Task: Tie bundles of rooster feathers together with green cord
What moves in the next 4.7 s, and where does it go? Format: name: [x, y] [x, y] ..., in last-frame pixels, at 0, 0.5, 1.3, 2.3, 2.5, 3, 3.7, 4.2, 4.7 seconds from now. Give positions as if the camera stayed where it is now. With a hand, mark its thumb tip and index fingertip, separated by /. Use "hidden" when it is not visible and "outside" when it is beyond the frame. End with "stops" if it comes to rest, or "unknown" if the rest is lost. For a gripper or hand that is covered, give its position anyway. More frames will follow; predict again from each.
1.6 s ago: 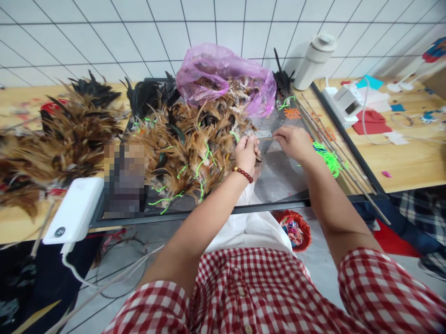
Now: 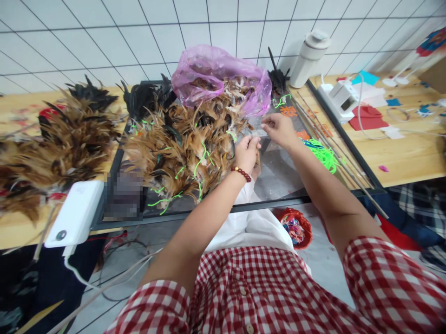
small bundle of brown rooster feathers: [257, 154] [253, 152] [250, 148] [258, 157] [264, 158] [264, 157] [261, 156] [260, 153] [264, 157]
left hand: [258, 137]/[258, 143] [253, 133]/[254, 139] [251, 128]/[251, 134] [269, 141]/[265, 148] [275, 148]/[269, 154] [278, 143]/[272, 151] [268, 140]/[269, 141] [268, 138]/[266, 146] [275, 147]/[271, 139]
right hand: [258, 126]/[259, 127] [265, 127]/[271, 130] [272, 135]/[274, 128] [264, 148]/[263, 127] [270, 154]/[265, 146] [270, 140]/[271, 142] [264, 136]/[268, 138] [275, 128]/[271, 128] [265, 142]/[267, 143]

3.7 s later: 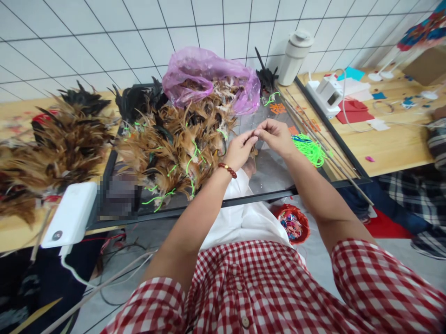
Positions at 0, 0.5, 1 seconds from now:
left hand: [257, 136]/[258, 136] [258, 134]/[256, 141] [264, 142]/[260, 135]
right hand: [252, 132]/[258, 134] [262, 124]/[260, 124] [253, 137]/[257, 139]

